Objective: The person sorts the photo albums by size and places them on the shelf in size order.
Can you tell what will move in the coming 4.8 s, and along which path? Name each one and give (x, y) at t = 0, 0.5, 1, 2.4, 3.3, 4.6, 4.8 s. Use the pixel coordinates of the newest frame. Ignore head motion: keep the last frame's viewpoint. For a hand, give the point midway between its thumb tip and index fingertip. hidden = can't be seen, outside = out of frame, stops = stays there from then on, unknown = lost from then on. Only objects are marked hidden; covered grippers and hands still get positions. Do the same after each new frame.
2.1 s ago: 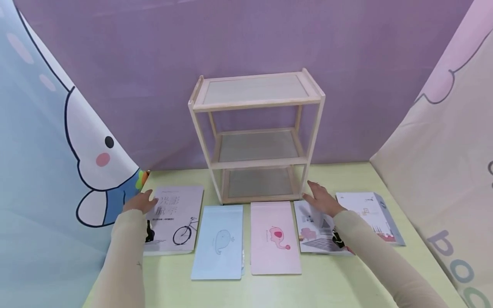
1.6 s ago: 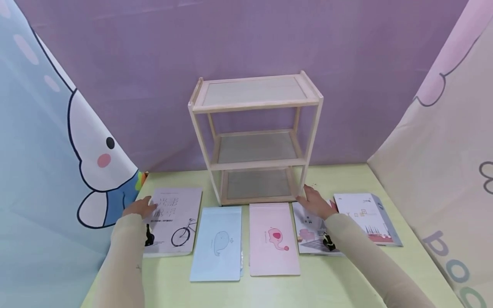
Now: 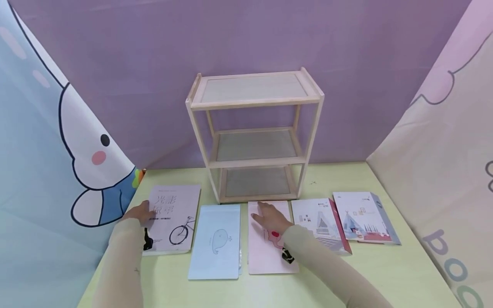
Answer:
right hand: (254, 209) (238, 208) (229, 210) (204, 216) (191, 226) (182, 227) (182, 226)

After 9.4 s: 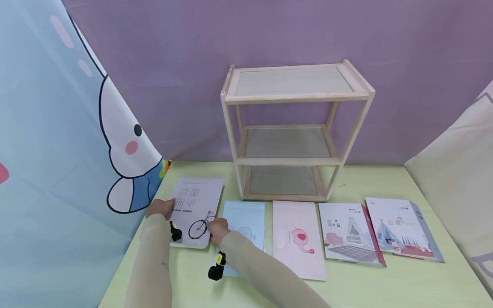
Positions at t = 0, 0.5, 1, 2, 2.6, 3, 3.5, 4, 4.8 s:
large white photo album with bicycle cover: (193, 212) (192, 211) (195, 209) (191, 210) (195, 203) (194, 201) (195, 197) (197, 195) (204, 197)
right hand: (205, 224) (204, 220) (207, 219) (210, 216) (215, 208) (214, 207) (216, 205) (220, 205) (228, 210)

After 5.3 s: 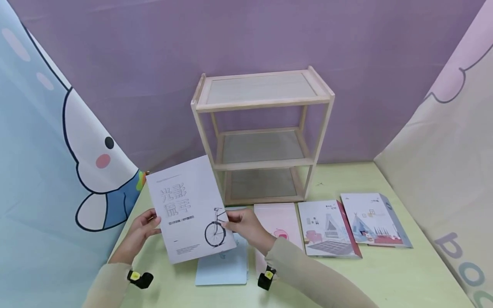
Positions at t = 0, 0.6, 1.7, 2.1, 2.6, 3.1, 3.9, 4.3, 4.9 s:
large white photo album with bicycle cover: (190, 208) (205, 208) (238, 197) (247, 196) (254, 191) (259, 185) (265, 176) (265, 170) (268, 160)
left hand: (161, 214) (173, 212) (201, 199) (209, 196) (214, 190) (217, 185) (219, 176) (217, 169) (218, 160)
right hand: (219, 220) (236, 221) (270, 214) (279, 214) (286, 212) (292, 208) (300, 199) (302, 195) (306, 187)

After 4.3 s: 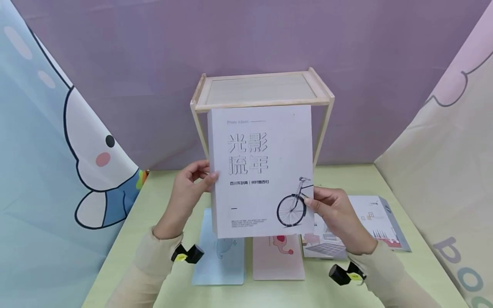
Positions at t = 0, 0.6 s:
large white photo album with bicycle cover: (263, 171) (266, 162)

